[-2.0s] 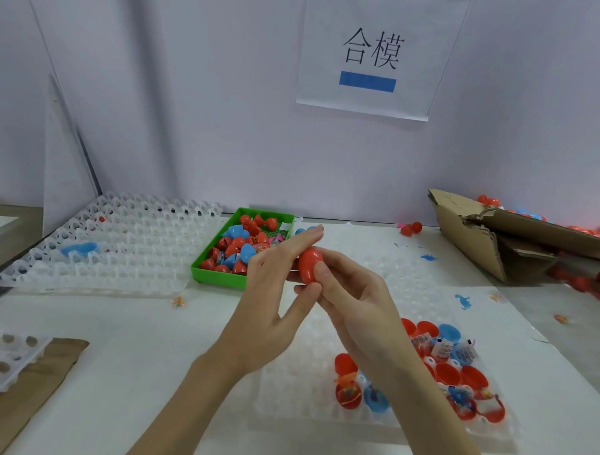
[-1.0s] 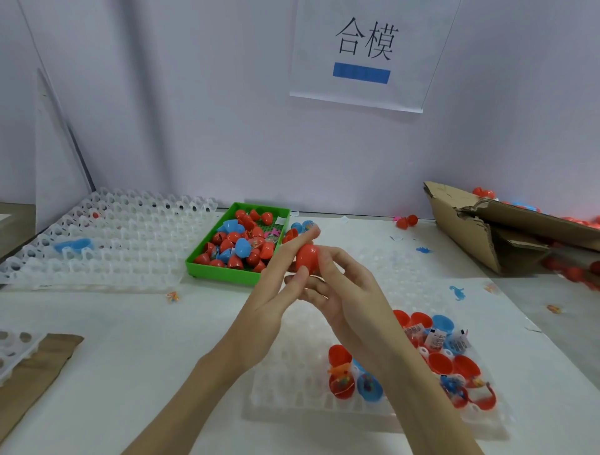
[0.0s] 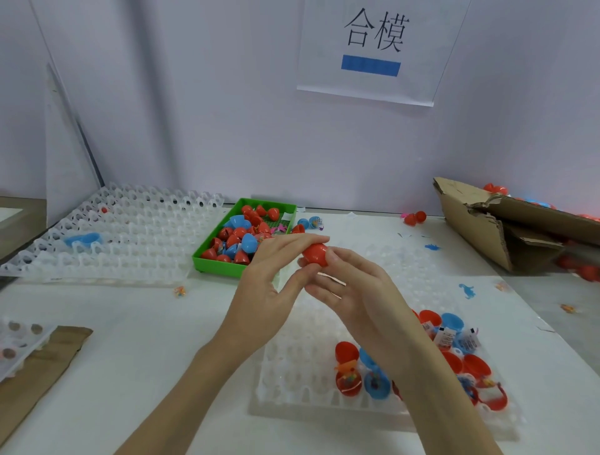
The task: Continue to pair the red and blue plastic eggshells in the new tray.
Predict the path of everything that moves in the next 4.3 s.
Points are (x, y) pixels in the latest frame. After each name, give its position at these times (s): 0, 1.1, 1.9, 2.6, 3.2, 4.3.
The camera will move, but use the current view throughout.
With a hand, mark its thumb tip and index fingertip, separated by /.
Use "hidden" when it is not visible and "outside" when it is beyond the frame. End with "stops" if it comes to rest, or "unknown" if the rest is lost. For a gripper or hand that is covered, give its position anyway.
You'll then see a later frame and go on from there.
red plastic egg with orange toy: (348, 370) (348, 370) (348, 370) (348, 370) (348, 370) (336, 282)
left hand: (312, 263)/(322, 235) (310, 265)/(317, 233) (303, 254)/(315, 225) (285, 248)/(296, 235) (306, 272)/(314, 283) (333, 282)/(332, 275)
right hand: (325, 253)/(312, 248) (315, 253)/(291, 249) (322, 246)/(299, 241) (464, 172)/(432, 175) (352, 325)/(343, 325) (349, 260)/(348, 263)

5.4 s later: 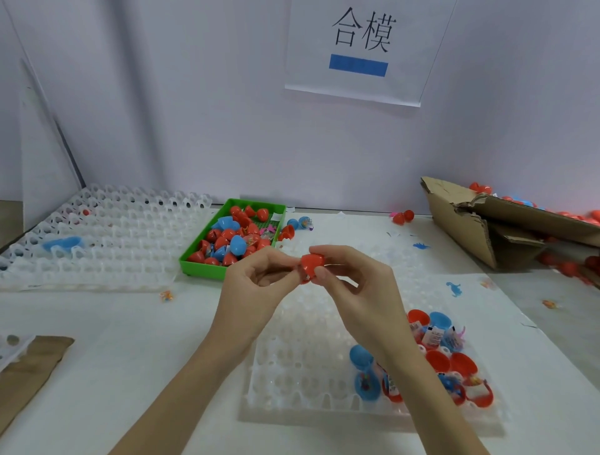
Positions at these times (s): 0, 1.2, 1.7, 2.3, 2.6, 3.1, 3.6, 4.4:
red plastic egg with orange toy: (311, 267) (299, 258) (304, 252) (303, 254) (297, 257) (305, 252) (303, 257) (306, 251)
left hand: (308, 269)/(305, 260) (298, 260)/(295, 242) (302, 260)/(301, 238) (298, 255)/(300, 253) (299, 260)/(293, 245) (304, 264)/(299, 231) (309, 271)/(301, 241) (298, 251)/(305, 230)
right hand: (317, 269)/(312, 247) (316, 269)/(311, 240) (322, 260)/(321, 233) (318, 262)/(317, 237) (315, 267)/(313, 237) (324, 264)/(320, 234) (321, 266)/(316, 235) (325, 254)/(322, 232)

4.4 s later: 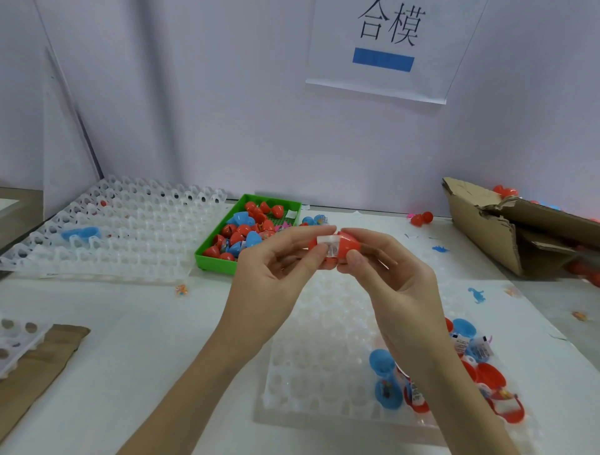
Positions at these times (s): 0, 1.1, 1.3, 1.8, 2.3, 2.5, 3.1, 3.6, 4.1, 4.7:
left hand: (320, 249)/(328, 227) (330, 268)/(334, 257) (316, 256)/(329, 254) (316, 258)/(324, 246) (321, 254)/(322, 231) (321, 255)/(324, 229) (320, 260)/(324, 244) (315, 257)/(323, 245) (330, 274)/(333, 253) (322, 263)/(327, 247)
right hand: (350, 253)/(346, 230) (354, 252)/(345, 240) (349, 255)/(339, 244) (342, 257)/(337, 239) (346, 255)/(339, 237) (348, 253)/(340, 236) (345, 259)/(337, 244) (345, 255)/(340, 245) (352, 255)/(343, 245) (338, 262)/(336, 244)

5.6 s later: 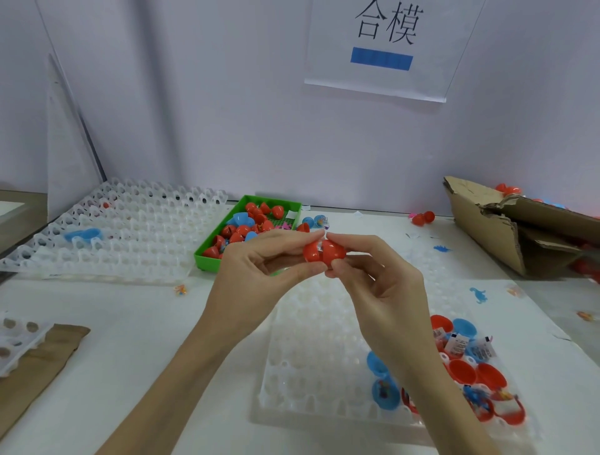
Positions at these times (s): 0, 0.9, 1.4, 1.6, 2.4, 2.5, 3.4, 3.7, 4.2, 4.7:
left hand: (319, 267)/(318, 229) (317, 252)/(320, 227) (328, 264)/(323, 245) (319, 255)/(318, 236) (312, 245)/(315, 221) (309, 245)/(315, 223) (324, 250)/(325, 241) (310, 251)/(316, 249) (304, 249)/(310, 251) (297, 245)/(307, 249)
right hand: (333, 264)/(331, 239) (351, 245)/(341, 224) (343, 252)/(338, 231) (338, 260)/(332, 236) (344, 249)/(337, 229) (349, 247)/(339, 227) (350, 247)/(344, 235) (346, 251)/(338, 236) (338, 257)/(335, 239) (340, 253)/(340, 238)

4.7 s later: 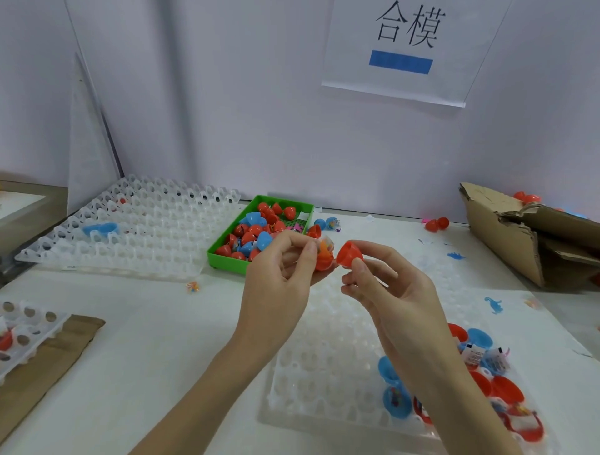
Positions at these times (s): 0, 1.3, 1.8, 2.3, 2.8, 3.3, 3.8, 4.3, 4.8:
red plastic egg with orange toy: (337, 255) (341, 252) (345, 252) (345, 262) (350, 265) (342, 266) (340, 270) (330, 265) (342, 265)
left hand: (312, 246)/(321, 251) (334, 265)/(336, 240) (334, 254)/(332, 233) (348, 260)/(349, 233) (346, 271)/(348, 248) (341, 261)/(341, 250) (337, 258)/(348, 253) (335, 277)/(338, 243) (353, 280)/(350, 241)
right hand: (355, 257)/(356, 241) (347, 271)/(349, 240) (341, 271)/(355, 249) (332, 280)/(358, 230) (333, 279)/(351, 251) (325, 285)/(341, 248) (328, 283)/(338, 247) (353, 266)/(339, 254) (350, 259)/(321, 265)

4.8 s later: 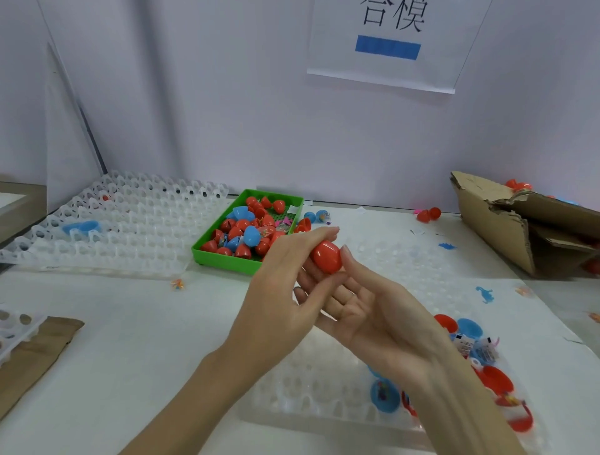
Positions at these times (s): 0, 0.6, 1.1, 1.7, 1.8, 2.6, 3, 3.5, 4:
red plastic egg with orange toy: (326, 257) (318, 263) (318, 265) (316, 260) (314, 262) (326, 253) (325, 254) (331, 260) (252, 242)
left hand: (338, 272)/(335, 233) (320, 266)/(324, 245) (320, 264)/(324, 253) (323, 267)/(326, 238) (323, 266)/(324, 242) (329, 260)/(328, 217) (328, 267)/(333, 227) (326, 270)/(335, 233) (263, 246)/(247, 195)
right hand: (333, 251)/(304, 258) (326, 255)/(293, 258) (330, 251)/(289, 261) (324, 259)/(299, 250) (322, 256)/(296, 249) (342, 244)/(324, 234) (339, 242)/(312, 239) (346, 246)/(312, 252) (394, 234)/(368, 234)

